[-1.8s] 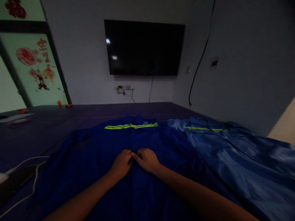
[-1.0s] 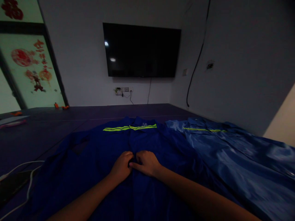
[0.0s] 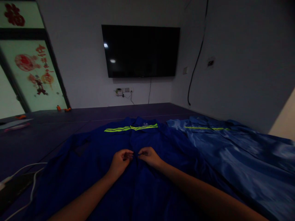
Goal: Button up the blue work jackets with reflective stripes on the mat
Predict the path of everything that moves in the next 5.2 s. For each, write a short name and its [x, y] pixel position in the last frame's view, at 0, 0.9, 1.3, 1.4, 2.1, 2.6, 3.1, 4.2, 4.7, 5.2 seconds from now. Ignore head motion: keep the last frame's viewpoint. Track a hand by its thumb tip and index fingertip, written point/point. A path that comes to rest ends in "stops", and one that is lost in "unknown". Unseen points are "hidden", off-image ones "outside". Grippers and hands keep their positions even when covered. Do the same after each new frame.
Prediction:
right hand: [138, 157]/[137, 158] [136, 159]/[134, 160] [136, 161]/[135, 161] stops

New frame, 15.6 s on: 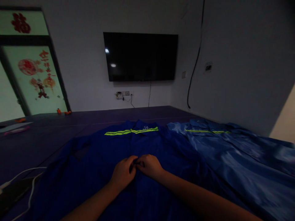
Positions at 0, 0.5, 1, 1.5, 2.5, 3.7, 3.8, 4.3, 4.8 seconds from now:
dark blue work jacket with reflective stripes: [136, 173] [136, 173] [136, 173] [135, 178] [135, 180] [134, 179] stops
left hand: [134, 167]/[138, 158] [135, 168]/[140, 160] [135, 167]/[139, 162] [133, 165]/[131, 173] [141, 202]/[140, 201] [135, 198]/[135, 198] [134, 198]/[136, 199] [134, 193]/[136, 196] [136, 191]/[135, 197]
right hand: [139, 166]/[135, 165] [139, 165]/[138, 166] [140, 165]/[139, 166] [139, 161]/[137, 165] [143, 194]/[152, 200] [143, 196]/[142, 194] [142, 195]/[142, 194] [141, 188]/[142, 194] [142, 199]/[142, 197]

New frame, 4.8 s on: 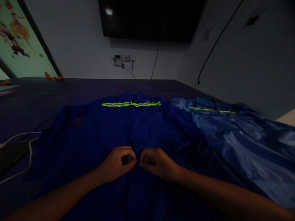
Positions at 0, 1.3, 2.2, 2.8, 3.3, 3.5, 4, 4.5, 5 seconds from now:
left hand: [134, 161]/[134, 166] [134, 165]/[136, 164] [134, 164]/[139, 158] [133, 164]/[135, 163] [133, 164]/[138, 164] [133, 164]/[138, 163] [131, 163]/[136, 164] stops

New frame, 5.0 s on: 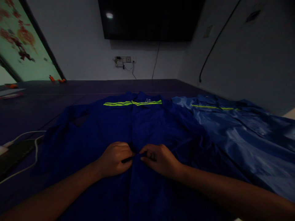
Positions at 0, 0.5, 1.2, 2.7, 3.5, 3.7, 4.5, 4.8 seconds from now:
right hand: [142, 160]/[140, 156] [142, 160]/[141, 157] [142, 159]/[142, 158] [142, 159]/[142, 155] [142, 159]/[143, 160] stops

